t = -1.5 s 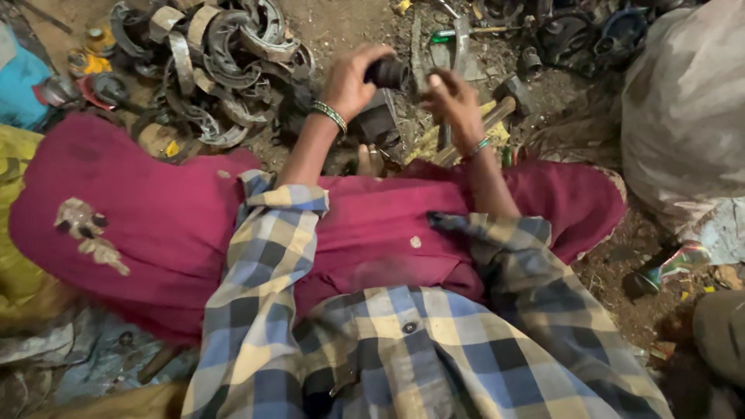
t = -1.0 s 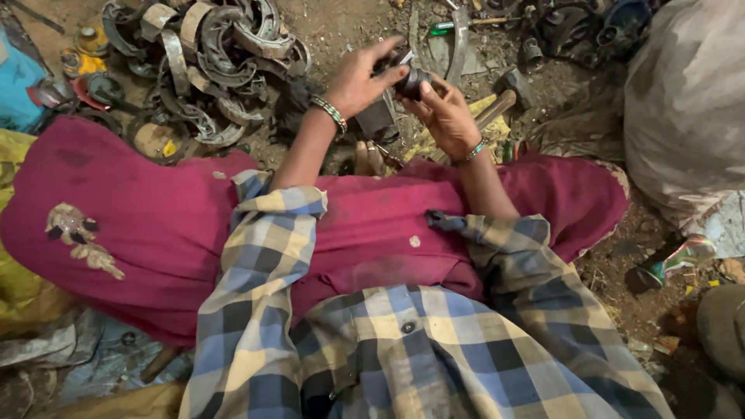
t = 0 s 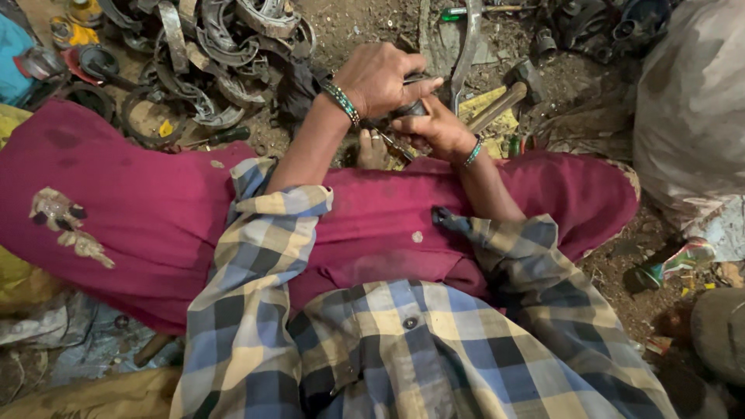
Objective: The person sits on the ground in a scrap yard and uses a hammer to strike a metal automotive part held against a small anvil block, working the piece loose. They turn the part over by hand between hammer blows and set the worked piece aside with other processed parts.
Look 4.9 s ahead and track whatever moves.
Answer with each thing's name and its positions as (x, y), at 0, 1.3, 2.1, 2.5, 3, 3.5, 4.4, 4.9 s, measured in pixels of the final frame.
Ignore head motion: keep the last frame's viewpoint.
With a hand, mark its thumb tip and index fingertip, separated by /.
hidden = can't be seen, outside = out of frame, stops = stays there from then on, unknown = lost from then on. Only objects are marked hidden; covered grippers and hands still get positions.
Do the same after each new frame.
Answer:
black pipe fitting with metal flange: (411, 98) (420, 90) (409, 107) (397, 66) (388, 64) (384, 67) (420, 51) (420, 46)
left hand: (440, 84)/(411, 79) (439, 85)/(434, 56) (436, 94)/(394, 93) (397, 29)/(381, 76) (386, 27)/(409, 39) (379, 30)/(369, 66) (406, 76)/(410, 28) (416, 68)/(421, 12)
right hand: (396, 124)/(395, 112) (407, 121)/(405, 103) (395, 129)/(398, 113) (412, 109)/(407, 77) (426, 92)/(426, 70) (390, 104)/(397, 68) (442, 70)/(431, 62) (454, 67)/(433, 67)

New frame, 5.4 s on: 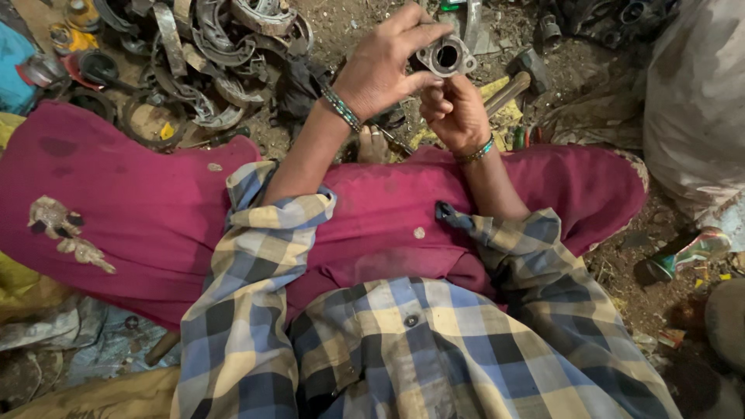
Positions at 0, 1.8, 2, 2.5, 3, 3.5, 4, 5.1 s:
black pipe fitting with metal flange: (446, 57) (398, 47) (404, 56) (423, 50) (417, 48) (408, 48) (370, 53) (374, 51)
curved flat metal bar: (473, 26) (473, 26) (473, 26) (473, 26) (473, 26) (473, 26) (473, 26) (414, 37)
right hand: (450, 69)/(440, 81) (390, 73)/(412, 46) (391, 73)/(412, 45) (407, 69)/(442, 31) (400, 71)/(435, 29) (395, 68)/(421, 24) (441, 91)/(462, 86) (419, 75)/(433, 61)

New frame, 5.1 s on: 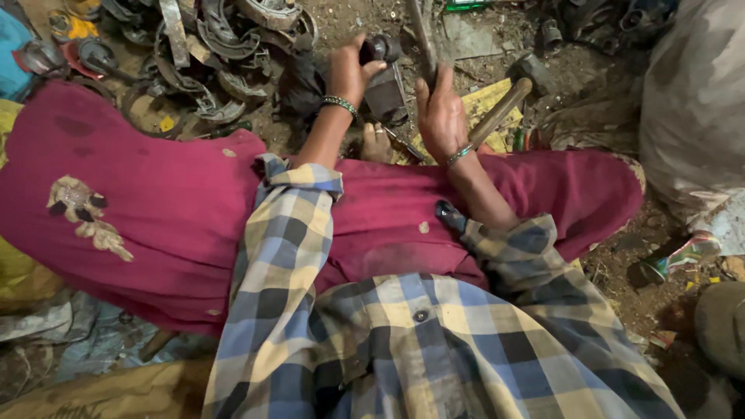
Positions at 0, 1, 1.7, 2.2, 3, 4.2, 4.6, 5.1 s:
curved flat metal bar: (424, 35) (437, 31) (406, 53) (412, 46) (434, 34) (430, 39) (436, 31) (454, 33)
left hand: (391, 59)/(369, 23) (387, 67)/(370, 34) (384, 63)/(365, 37) (385, 58)/(365, 34) (383, 38)/(360, 30) (386, 45)/(368, 26) (381, 45)/(366, 26) (386, 51)/(371, 28)
right hand: (423, 75)/(437, 61) (430, 77)/(448, 61) (418, 73)/(424, 75) (414, 82)/(427, 69) (426, 75)/(439, 72) (419, 86)/(432, 75) (424, 79)/(437, 71) (438, 71)/(448, 65)

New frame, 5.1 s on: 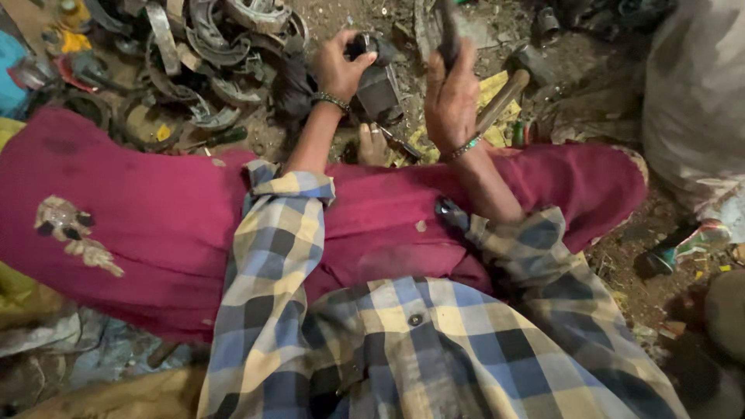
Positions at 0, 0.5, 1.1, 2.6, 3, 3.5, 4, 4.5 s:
curved flat metal bar: (447, 26) (449, 21) (448, 27) (462, 3) (432, 20) (392, 36) (420, 29) (439, 28)
left hand: (381, 47)/(365, 24) (381, 44)/(366, 27) (381, 45)/(366, 27) (373, 41)/(355, 18) (373, 57)/(355, 4) (379, 52)/(348, 4) (379, 53)/(346, 5) (382, 48)/(362, 20)
right hand: (435, 65)/(445, 58) (435, 61)/(446, 53) (425, 64)/(437, 55) (442, 22)/(454, 10) (423, 54)/(431, 52) (403, 85)/(417, 83) (410, 70)/(423, 61) (429, 60)/(438, 51)

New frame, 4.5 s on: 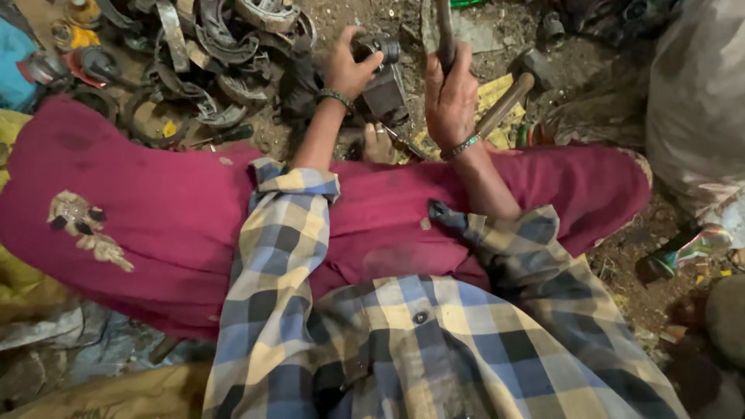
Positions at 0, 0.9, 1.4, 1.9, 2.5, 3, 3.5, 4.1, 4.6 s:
curved flat metal bar: (445, 28) (436, 31) (436, 22) (431, 16) (432, 11) (471, 19) (475, 23) (437, 25) (423, 29)
left hand: (386, 47)/(367, 19) (368, 54)/(359, 25) (363, 57)/(351, 30) (366, 46)/(354, 24) (374, 61)/(352, 39) (383, 71)/(368, 46) (384, 65)/(367, 45) (379, 52)/(361, 28) (384, 53)/(362, 15)
right hand: (434, 60)/(443, 52) (432, 60)/(443, 55) (425, 62)/(448, 46) (422, 63)/(442, 52) (421, 49)/(438, 53) (452, 32)/(466, 6) (460, 44)/(471, 36) (433, 65)/(446, 67) (424, 65)/(434, 67)

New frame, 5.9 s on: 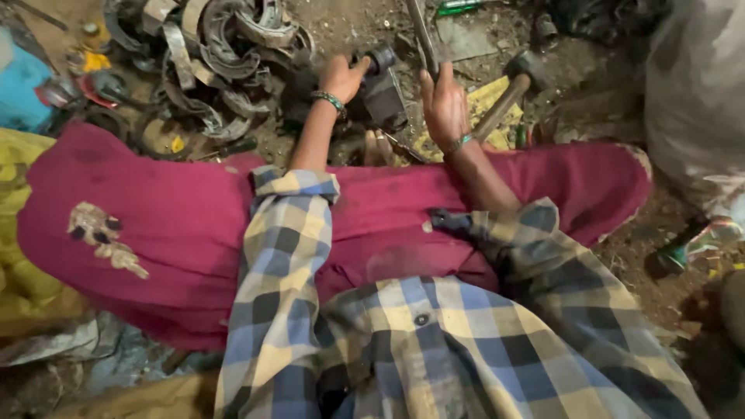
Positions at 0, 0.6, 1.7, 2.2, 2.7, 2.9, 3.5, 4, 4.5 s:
black pipe fitting with metal flange: (374, 61) (369, 60) (388, 53) (392, 56) (390, 61) (401, 63) (381, 63) stops
curved flat metal bar: (423, 35) (395, 54) (458, 18) (455, 18) (493, 20) (446, 40) (407, 50) (400, 51) (463, 40)
left hand: (377, 53)/(358, 64) (384, 74)/(363, 59) (379, 53)/(373, 46) (391, 48)/(382, 39) (378, 57)/(372, 52) (389, 58)/(383, 48) (376, 52)/(370, 37) (357, 30)/(348, 24) (354, 22)/(356, 26)
right hand: (422, 70)/(435, 70) (404, 91)/(421, 91) (442, 36)/(454, 35) (448, 58)/(453, 46) (483, 35)/(502, 15) (436, 74)/(443, 76) (411, 89)/(418, 95) (408, 94)/(415, 98) (444, 68)/(441, 68)

